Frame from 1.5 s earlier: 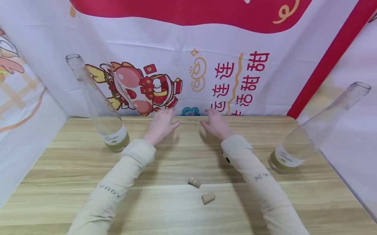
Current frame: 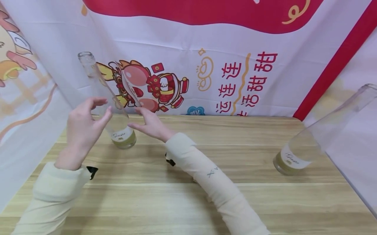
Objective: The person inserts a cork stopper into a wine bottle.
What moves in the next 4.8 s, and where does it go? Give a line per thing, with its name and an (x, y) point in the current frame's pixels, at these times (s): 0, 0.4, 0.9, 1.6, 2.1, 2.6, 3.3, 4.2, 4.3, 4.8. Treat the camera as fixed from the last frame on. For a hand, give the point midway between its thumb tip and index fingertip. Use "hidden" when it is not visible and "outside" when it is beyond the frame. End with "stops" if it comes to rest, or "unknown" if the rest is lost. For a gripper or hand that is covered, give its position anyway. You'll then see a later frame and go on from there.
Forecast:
clear glass wine bottle: (111, 108) (111, 108) (110, 108) (119, 109) (139, 116) (159, 125) (172, 138) stops
left hand: (106, 104) (98, 97) (109, 98) (122, 104) (144, 114) (164, 125) (177, 139) stops
right hand: (129, 116) (124, 118) (118, 121) (125, 126) (142, 135) (160, 145) (172, 158) (188, 173) (189, 175) (192, 178)

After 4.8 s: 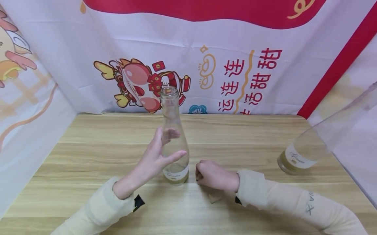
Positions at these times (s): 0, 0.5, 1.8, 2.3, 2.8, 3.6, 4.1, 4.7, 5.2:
tan cork stopper: (200, 176) (203, 148) (195, 79) (174, 73) (169, 78) (169, 83) (168, 85) stops
right hand: (194, 178) (194, 149) (188, 78) (167, 72) (161, 78) unknown

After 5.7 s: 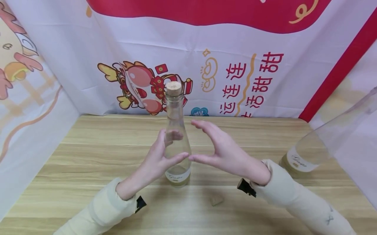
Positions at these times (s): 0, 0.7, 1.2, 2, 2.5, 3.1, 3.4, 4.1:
clear glass wine bottle: (177, 142) (176, 142) (173, 140) (122, 105) (104, 101) (109, 108) stops
tan cork stopper: (173, 89) (173, 89) (169, 89) (99, 40) (79, 39) (84, 52) stops
left hand: (180, 142) (180, 142) (177, 140) (131, 106) (111, 97) (112, 99) (109, 99) (115, 146)
right hand: (188, 140) (178, 160) (172, 162) (131, 129) (114, 117) (118, 118) (119, 122) (145, 141)

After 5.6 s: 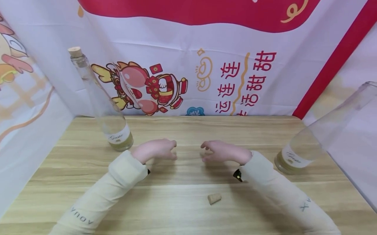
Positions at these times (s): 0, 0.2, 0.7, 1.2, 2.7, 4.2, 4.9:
clear glass wine bottle: (316, 135) (316, 135) (316, 135) (316, 135) (316, 135) (285, 121) (238, 115)
left hand: (174, 152) (182, 151) (206, 151) (226, 155) (286, 143) (270, 138) (229, 133)
right hand: (199, 153) (207, 153) (229, 157) (250, 160) (343, 115) (289, 102) (238, 94)

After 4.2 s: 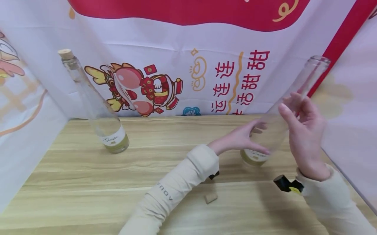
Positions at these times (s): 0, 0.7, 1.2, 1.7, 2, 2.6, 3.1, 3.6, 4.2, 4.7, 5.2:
clear glass wine bottle: (278, 119) (231, 114) (206, 122) (197, 130) stops
left hand: (265, 136) (224, 132) (203, 140) (195, 147) (193, 148) (195, 144) stops
right hand: (280, 100) (230, 94) (204, 104) (192, 117) (189, 121) (189, 122) (192, 128) (202, 144) (207, 165) (203, 187) (205, 197)

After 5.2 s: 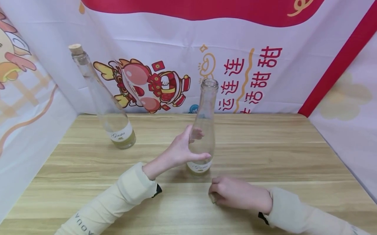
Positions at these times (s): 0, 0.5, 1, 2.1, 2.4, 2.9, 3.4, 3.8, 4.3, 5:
tan cork stopper: (214, 197) (217, 186) (225, 162) (225, 124) (228, 113) (231, 95) (227, 77) (217, 69) (208, 74) (207, 77)
right hand: (211, 197) (214, 186) (220, 162) (222, 126) (224, 115) (225, 96) (223, 75) (213, 68) (203, 75) (203, 76)

